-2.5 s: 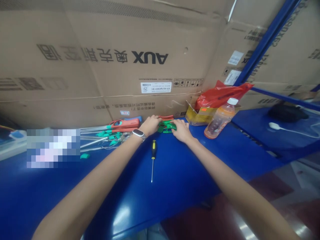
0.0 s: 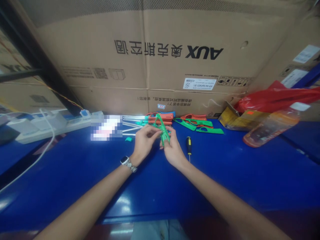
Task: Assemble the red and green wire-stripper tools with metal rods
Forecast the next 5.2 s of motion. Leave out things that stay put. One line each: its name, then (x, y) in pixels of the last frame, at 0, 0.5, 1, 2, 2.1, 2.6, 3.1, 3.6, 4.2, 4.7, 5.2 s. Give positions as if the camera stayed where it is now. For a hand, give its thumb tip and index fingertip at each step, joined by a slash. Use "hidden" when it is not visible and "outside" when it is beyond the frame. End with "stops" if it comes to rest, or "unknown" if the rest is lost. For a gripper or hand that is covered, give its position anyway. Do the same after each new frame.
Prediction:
green plastic handle shell: (163, 131) (163, 132) (157, 138) (140, 152) stops
clear cartridge with white wires: hidden hidden hidden (151, 135) (151, 135) (154, 133) (158, 132) (159, 132) (158, 139) (156, 143) (157, 145)
left hand: (162, 131)/(161, 132) (155, 127)/(155, 129) (145, 122)/(147, 123) (137, 137)/(139, 135) (135, 136)/(138, 133) (137, 131)/(140, 131) (141, 128)/(146, 126) (141, 126)/(146, 120) (135, 130)/(138, 123) (129, 148)/(133, 149) (140, 156)/(143, 148)

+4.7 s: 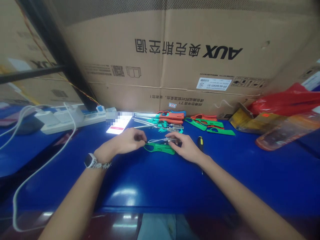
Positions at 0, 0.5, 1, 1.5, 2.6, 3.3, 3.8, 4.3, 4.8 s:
clear cartridge with white wires: (169, 140) (169, 142) (168, 140) (168, 141) (169, 142) (164, 150) (165, 154) (167, 154) (168, 156)
silver metal tube: hidden (121, 139) (119, 138) hidden hidden hidden hidden hidden (131, 141)
left hand: (143, 143)/(146, 144) (153, 152)/(155, 145) (141, 147)/(146, 144) (142, 141)/(144, 141) (150, 130)/(147, 135) (153, 132)/(152, 133) (153, 134)/(152, 139) (156, 135)/(155, 134) (155, 145)/(161, 130)
right hand: (169, 143)/(165, 139) (167, 144)/(165, 142) (167, 142)/(166, 141) (164, 142)/(164, 140) (167, 145)/(165, 143) (168, 139)/(169, 136) (167, 142)/(166, 140) (169, 143)/(166, 141) (156, 135)/(157, 139)

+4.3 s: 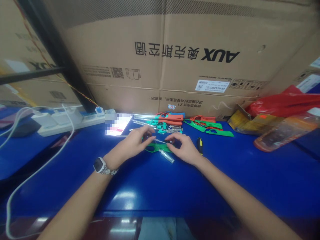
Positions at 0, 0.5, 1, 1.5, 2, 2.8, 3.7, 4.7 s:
clear cartridge with white wires: (166, 156) (168, 158) hidden hidden hidden (181, 163) (177, 156) hidden
silver metal tube: hidden (130, 143) (147, 142) (149, 141) (149, 141) (150, 140) (154, 142) (154, 138)
left hand: (155, 137)/(155, 135) (155, 146)/(161, 132) (156, 145)/(154, 145) (158, 144)/(157, 145) (158, 144)/(157, 144) (158, 143)/(154, 144) (161, 145)/(162, 142) (157, 141)/(161, 137)
right hand: (168, 144)/(165, 142) (156, 137)/(157, 141) (161, 144)/(161, 144) (161, 145)/(162, 146) (164, 146)/(163, 139) (164, 145)/(165, 145) (166, 143)/(169, 146) (169, 142)/(165, 140)

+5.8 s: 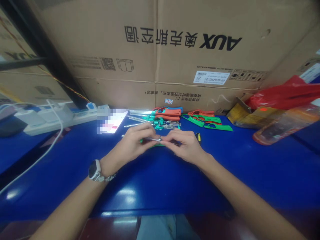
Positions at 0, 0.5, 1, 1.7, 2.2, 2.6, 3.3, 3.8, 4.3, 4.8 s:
clear cartridge with white wires: hidden hidden (178, 153) (179, 154) (172, 145) (172, 145) (174, 154) (174, 155) (177, 158) (170, 140)
silver metal tube: (151, 139) (150, 139) (153, 138) (152, 137) (152, 139) (151, 140) (152, 140) (151, 140) (148, 140) (143, 136)
left hand: (159, 142)/(158, 141) (158, 141)/(157, 140) (158, 142)/(163, 140) (159, 141)/(162, 140) (156, 140)/(156, 142) (159, 144)/(159, 143) (159, 145)/(159, 143) (160, 143)/(158, 141) (153, 143)/(154, 143) (146, 137)/(150, 138)
right hand: (161, 144)/(163, 145) (163, 143)/(161, 144) (162, 142)/(164, 140) (160, 142)/(164, 142) (161, 143)/(161, 143) (162, 143)/(161, 142) (164, 144)/(160, 138) (160, 141)/(159, 142) (158, 142)/(157, 143) (166, 143)/(165, 135)

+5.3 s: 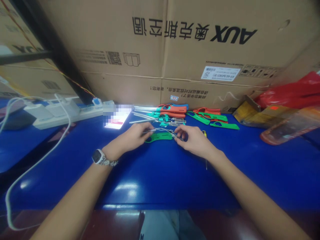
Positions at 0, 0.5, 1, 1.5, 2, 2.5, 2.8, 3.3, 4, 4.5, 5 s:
green plastic handle shell: (161, 137) (161, 137) (161, 137) (161, 137) (161, 137) (161, 137) (159, 130) (161, 129) stops
clear cartridge with white wires: (178, 135) (175, 136) (170, 131) (171, 133) (171, 130) (170, 130) (169, 131) stops
right hand: (176, 139)/(174, 135) (171, 138)/(167, 134) (171, 136)/(165, 129) (163, 136)/(170, 141) (166, 132)/(168, 130) (166, 131)/(164, 128) (169, 135)/(166, 131) (166, 137)/(166, 138) (168, 139)/(169, 138) (168, 138)/(170, 138) (168, 138)/(171, 137)

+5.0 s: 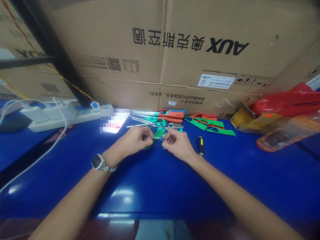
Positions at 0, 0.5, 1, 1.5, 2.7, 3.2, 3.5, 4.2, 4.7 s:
clear cartridge with white wires: (165, 139) (167, 138) (167, 137) (167, 138) (166, 142) (168, 142) (169, 143) stops
left hand: (151, 141)/(152, 139) (151, 140)/(152, 136) (152, 134)/(152, 132) (154, 139)/(155, 138) (153, 142)/(158, 141) (155, 143)/(158, 142) (156, 144)/(159, 141) (160, 144)/(158, 145) (156, 139)/(154, 141)
right hand: (165, 143)/(168, 142) (168, 143)/(168, 142) (169, 142)/(163, 138) (164, 138)/(162, 140) (166, 142)/(162, 144) (161, 146)/(160, 139) (160, 146)/(159, 144) (162, 142)/(158, 141) (171, 147)/(163, 136)

